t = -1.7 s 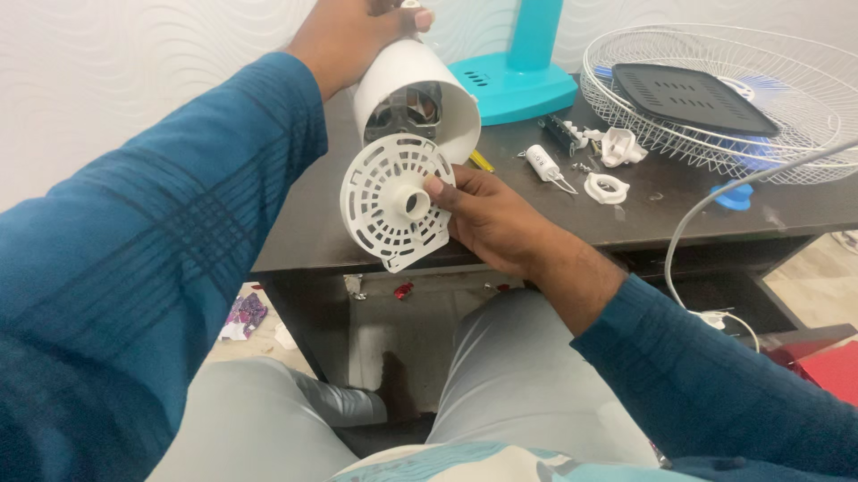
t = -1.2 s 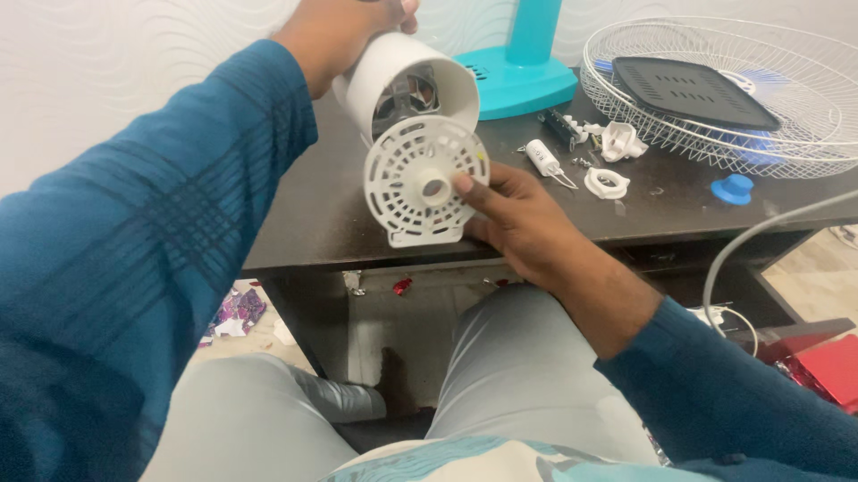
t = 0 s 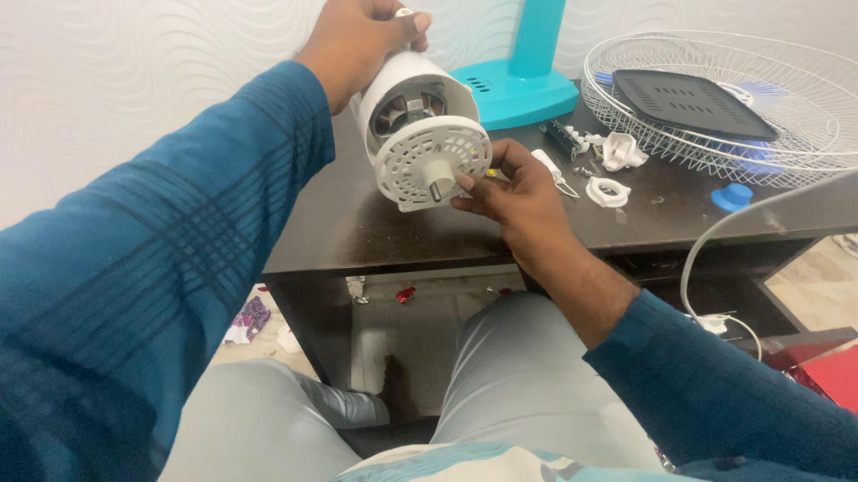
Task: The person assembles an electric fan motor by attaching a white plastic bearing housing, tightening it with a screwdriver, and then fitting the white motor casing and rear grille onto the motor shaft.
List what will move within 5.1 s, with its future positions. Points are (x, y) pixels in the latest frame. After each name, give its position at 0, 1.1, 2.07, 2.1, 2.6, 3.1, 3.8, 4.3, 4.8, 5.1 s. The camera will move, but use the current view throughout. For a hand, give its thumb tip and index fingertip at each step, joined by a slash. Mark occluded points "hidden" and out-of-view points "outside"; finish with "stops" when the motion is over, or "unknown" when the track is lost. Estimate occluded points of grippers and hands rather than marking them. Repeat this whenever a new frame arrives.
fan motor in white casing: (408, 94) (411, 93) (394, 95) (394, 95) (403, 101) (405, 102) (399, 102) (399, 103) stops
round white slotted motor cover: (433, 163) (435, 166) (438, 143) (437, 143) (445, 151) (449, 147) (442, 144) stops
left hand: (427, 20)/(420, 45) (422, 20)/(408, 45) (410, 23)/(392, 41) (410, 23)/(391, 38) (418, 19)/(395, 18) (442, 39)/(410, 46) (429, 41)/(412, 53) (426, 46)/(409, 47) (431, 34)/(411, 51) (437, 43)/(412, 51)
right hand: (465, 176)/(472, 164) (420, 196)/(475, 152) (430, 155)/(463, 145) (430, 156)/(462, 145) (442, 167)/(471, 148) (444, 160)/(471, 143) (435, 159)/(467, 141) stops

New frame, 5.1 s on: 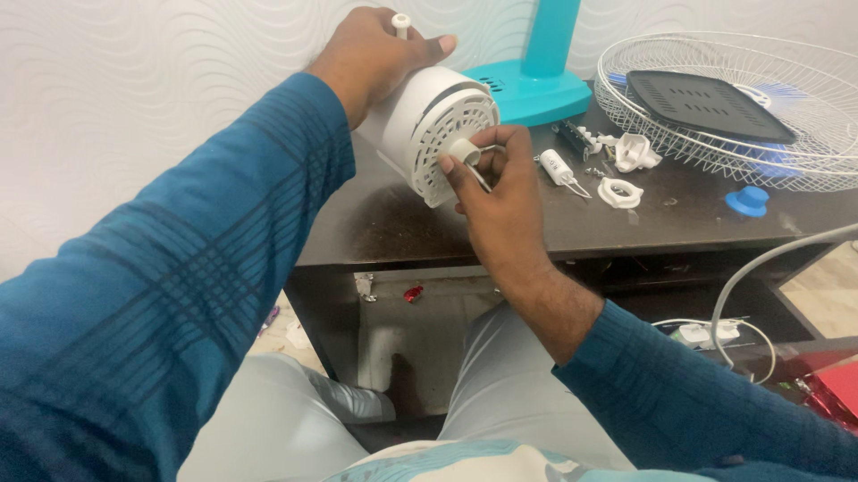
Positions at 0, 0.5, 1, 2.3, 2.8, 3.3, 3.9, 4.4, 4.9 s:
round white slotted motor cover: (453, 146) (454, 139) (445, 143) (449, 134) (446, 132) (446, 129) (447, 127) (441, 129) (440, 130)
left hand: (450, 43)/(425, 51) (449, 47)/(416, 57) (418, 30)/(407, 45) (414, 39)/(403, 45) (402, 33)/(400, 50) (397, 33)/(395, 52) (395, 27)/(397, 50) (389, 32)/(395, 56) (387, 28)/(395, 53)
right hand: (446, 160)/(476, 143) (447, 150)/(476, 135) (438, 155)/(465, 137) (442, 140)/(490, 91) (439, 128)/(486, 94) (438, 120)/(481, 97) (445, 129)/(490, 77) (434, 132)/(478, 85) (434, 134)/(469, 116)

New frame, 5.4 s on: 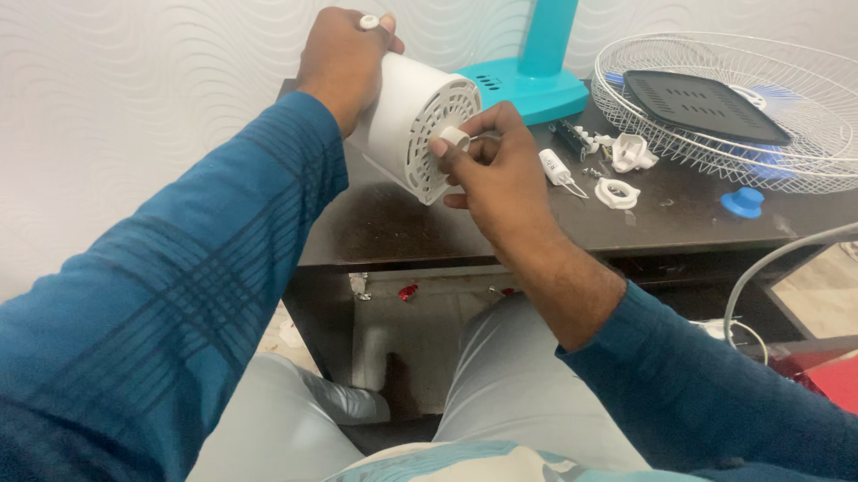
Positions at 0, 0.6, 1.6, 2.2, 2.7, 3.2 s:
fan motor in white casing: (394, 110) (379, 107) (378, 112) (375, 110) stops
round white slotted motor cover: (442, 138) (428, 136) (422, 143) (425, 130) stops
left hand: (393, 15)/(398, 49) (387, 19)/(386, 49) (386, 27)/(386, 58) (376, 26)/(376, 56) stops
right hand: (436, 143)/(462, 135) (421, 143)/(446, 136) (415, 145)/(438, 138) (427, 139)/(456, 106) (428, 143)/(452, 92) (414, 150)/(438, 86)

